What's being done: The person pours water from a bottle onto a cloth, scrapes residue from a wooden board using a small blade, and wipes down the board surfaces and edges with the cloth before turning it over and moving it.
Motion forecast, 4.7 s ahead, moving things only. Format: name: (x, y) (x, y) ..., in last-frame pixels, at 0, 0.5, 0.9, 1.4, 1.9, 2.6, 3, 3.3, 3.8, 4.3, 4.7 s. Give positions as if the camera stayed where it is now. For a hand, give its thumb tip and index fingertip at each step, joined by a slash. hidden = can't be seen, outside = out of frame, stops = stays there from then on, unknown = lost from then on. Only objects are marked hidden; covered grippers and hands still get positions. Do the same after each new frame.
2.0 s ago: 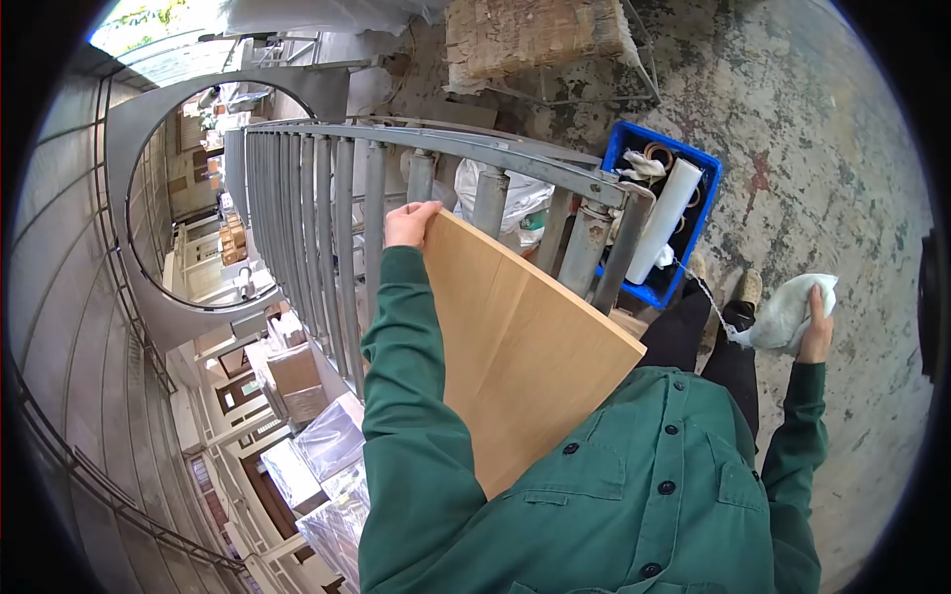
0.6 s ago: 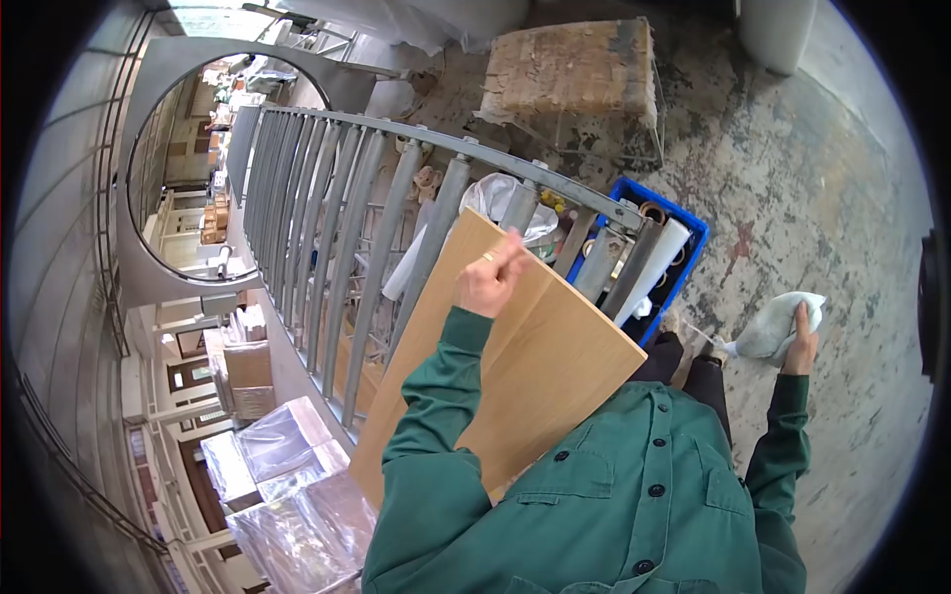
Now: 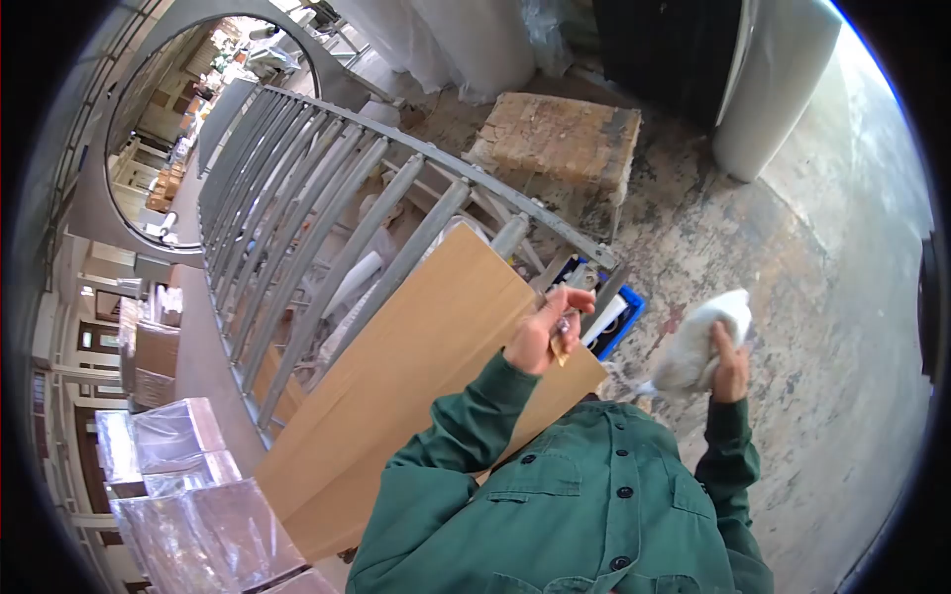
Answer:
white cloth: (698, 345) (687, 320) (684, 350) (624, 454) (465, 509) (454, 463) (457, 448) stops
small metal blade: (562, 325) (590, 364) hidden hidden hidden (472, 249) (454, 227) (449, 232) (457, 250) (499, 303) (458, 309)
left hand: (557, 290)/(584, 299) (575, 331)/(609, 320) (682, 379)/(671, 365) (626, 456)/(563, 446) (464, 537)/(473, 490) (414, 463)/(436, 463) (417, 455)/(439, 455) stops
right hand: (718, 328)/(710, 318) (708, 297)/(693, 283) (696, 330)/(676, 315) (664, 384)/(655, 371) (503, 541)/(492, 528) (481, 245)/(481, 241) (461, 222)/(456, 223) (457, 227)/(448, 228) (473, 236)/(459, 241) (519, 296)/(502, 297) (462, 293)/(458, 291)

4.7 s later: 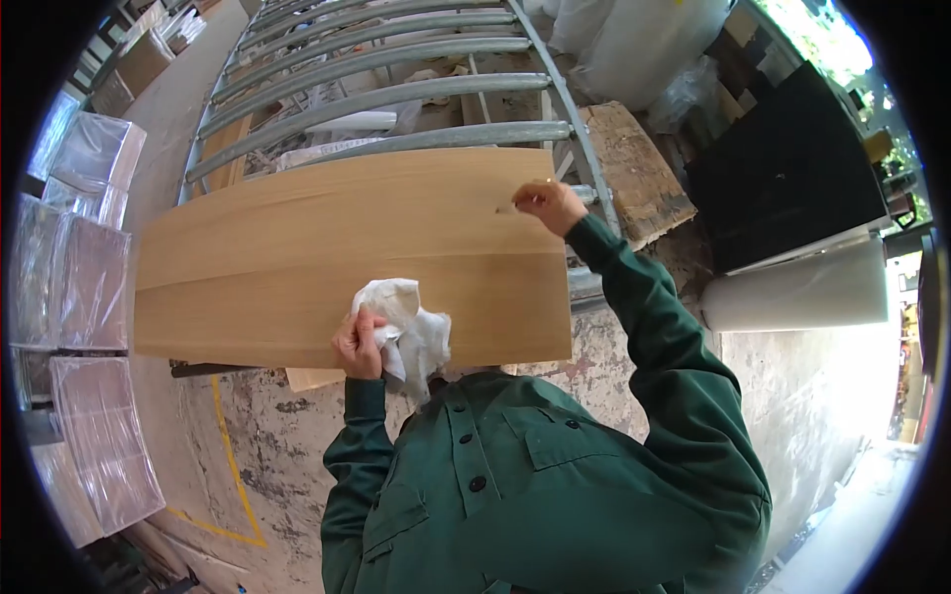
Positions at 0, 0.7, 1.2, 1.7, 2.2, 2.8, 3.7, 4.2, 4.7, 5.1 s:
white cloth: (404, 330) (400, 330) (399, 328) (401, 332) (404, 330) (393, 343) (396, 334) (466, 354) (698, 389) (684, 301)
small metal blade: (505, 209) (492, 216) (467, 250) (507, 245) (546, 144) (560, 224) (573, 364) (637, 357) (736, 351) (764, 255)
left hand: (362, 309)/(378, 320) (361, 311)/(378, 323) (359, 312)/(378, 323) (358, 314)/(377, 327) (359, 313)/(377, 324) (361, 317)/(372, 324) (348, 314)/(368, 329) (429, 335)/(432, 332) (701, 373)/(698, 369) (680, 265)/(677, 267)
right hand: (523, 201)/(519, 196) (516, 226)/(497, 218) (498, 255)/(476, 248) (533, 253)/(518, 244) (540, 143)/(552, 154) (540, 208)/(543, 193) (568, 368)/(577, 359) (621, 357)/(621, 352) (730, 352)/(723, 351) (756, 251)/(747, 250)

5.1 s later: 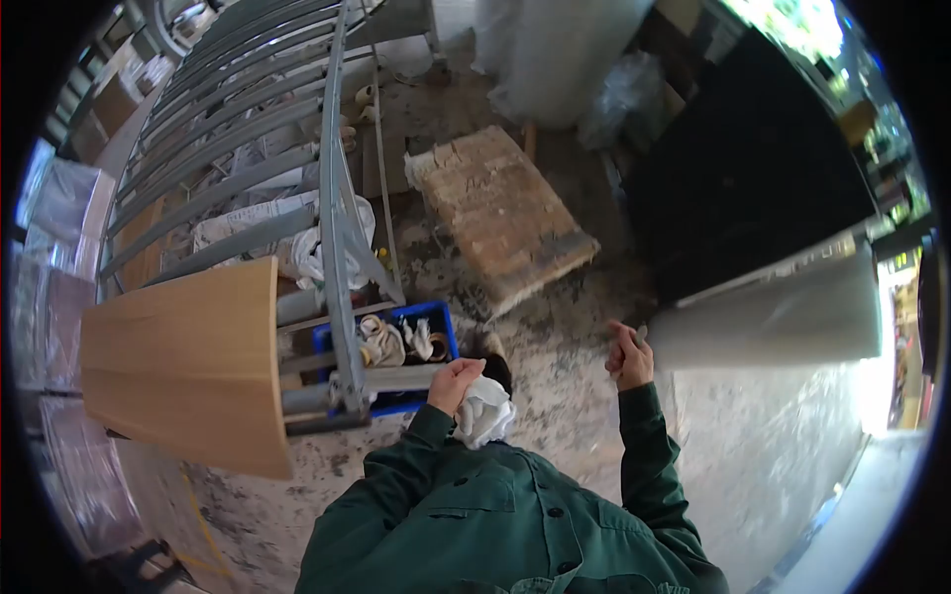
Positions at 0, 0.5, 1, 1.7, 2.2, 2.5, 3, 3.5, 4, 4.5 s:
long wooden board: (181, 361) (181, 361) (181, 361) (181, 361) (181, 361) (181, 361) (181, 361) (180, 356) (168, 351) (212, 348)
white cloth: (483, 411) (441, 257) (422, 227) (400, 189) (498, 314) (474, 452) outside (189, 586) (103, 476) (97, 401)
small metal blade: (642, 331) (604, 190) hidden hidden hidden hidden (282, 380) (278, 326) hidden hidden
cardboard-topped stool: (501, 215) (501, 215) (493, 196) (467, 160) (469, 168) stops
left hand: (478, 364)/(481, 363) (468, 238)/(456, 262) (468, 213)/(456, 225) (434, 183)/(417, 198) (505, 328)/(498, 342) (448, 494)/(451, 476) outside (164, 588)/(170, 585) (77, 463)/(78, 462) (87, 376)/(86, 377)
right hand: (624, 327)/(612, 325) (596, 186)/(590, 195) (534, 173)/(541, 178) (510, 141)/(516, 155) (514, 151)/(520, 149) (457, 201)/(457, 205) (272, 398)/(280, 393) (269, 332)/(272, 323) (283, 327)/(292, 309) (256, 331)/(277, 342)

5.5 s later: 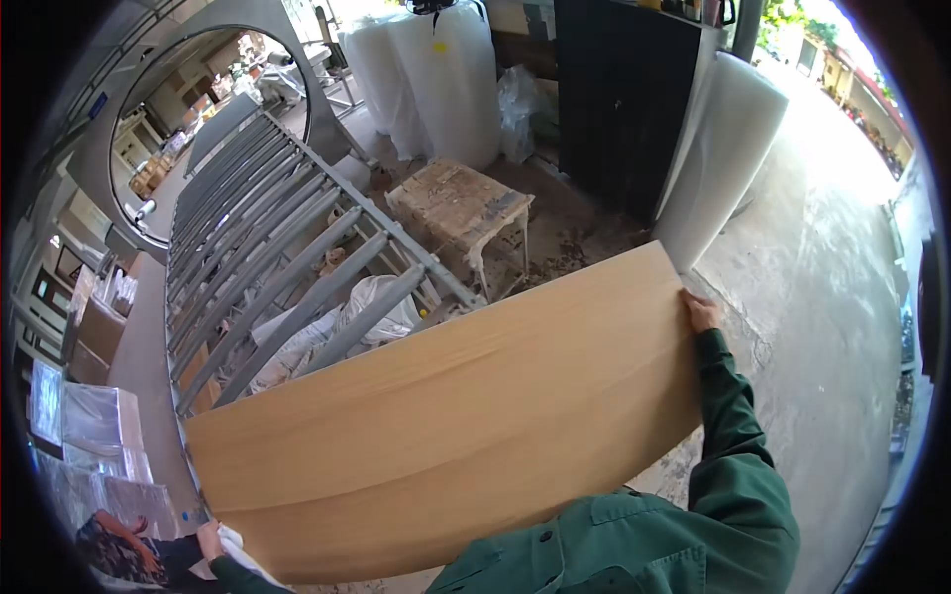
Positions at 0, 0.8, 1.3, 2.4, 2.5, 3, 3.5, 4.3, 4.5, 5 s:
long wooden board: (453, 423) (548, 215) (541, 160) (464, 192) (457, 198) (459, 205) (461, 203) (479, 216) stops
white cloth: (242, 549) (337, 402) (566, 351) (604, 250) (587, 247) (574, 231) (571, 228) (762, 232) (754, 251) (776, 392)
left hand: (211, 517)/(217, 525) (291, 357)/(305, 374) (502, 333)/(504, 349) (597, 275)/(599, 278) (580, 272)/(582, 273) (570, 258)/(576, 261) (575, 254)/(576, 257) (789, 228)/(786, 235) (783, 271)/(781, 273) (803, 406)/(798, 408)
right hand: (685, 288)/(683, 297) (689, 132)/(690, 144) (570, 73)/(573, 80) (387, 149)/(389, 148) (380, 158)/(382, 157) (376, 168)/(378, 167) (386, 161)/(387, 159) (630, 231)/(629, 233) (624, 270)/(626, 272) (671, 427)/(665, 428)

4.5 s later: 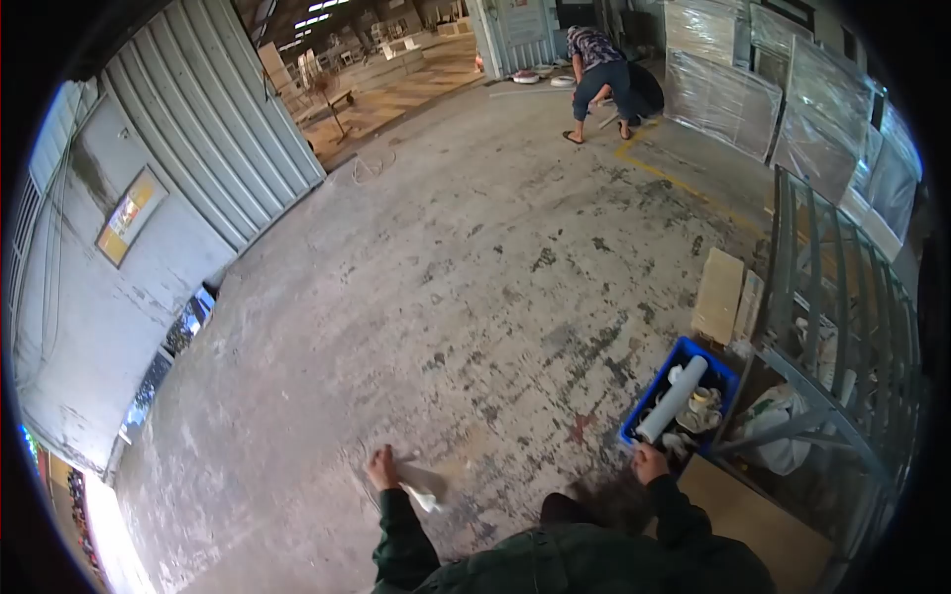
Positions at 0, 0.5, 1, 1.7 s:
white cloth: (421, 489) (453, 323) (513, 186) (660, 129)
left hand: (389, 447)/(390, 449) (427, 295)/(428, 301) (507, 159)/(503, 171) (652, 111)/(650, 112)
right hand: (639, 453)/(635, 452) (596, 293)/(598, 296) (654, 259)/(658, 267) (711, 234)/(710, 239)

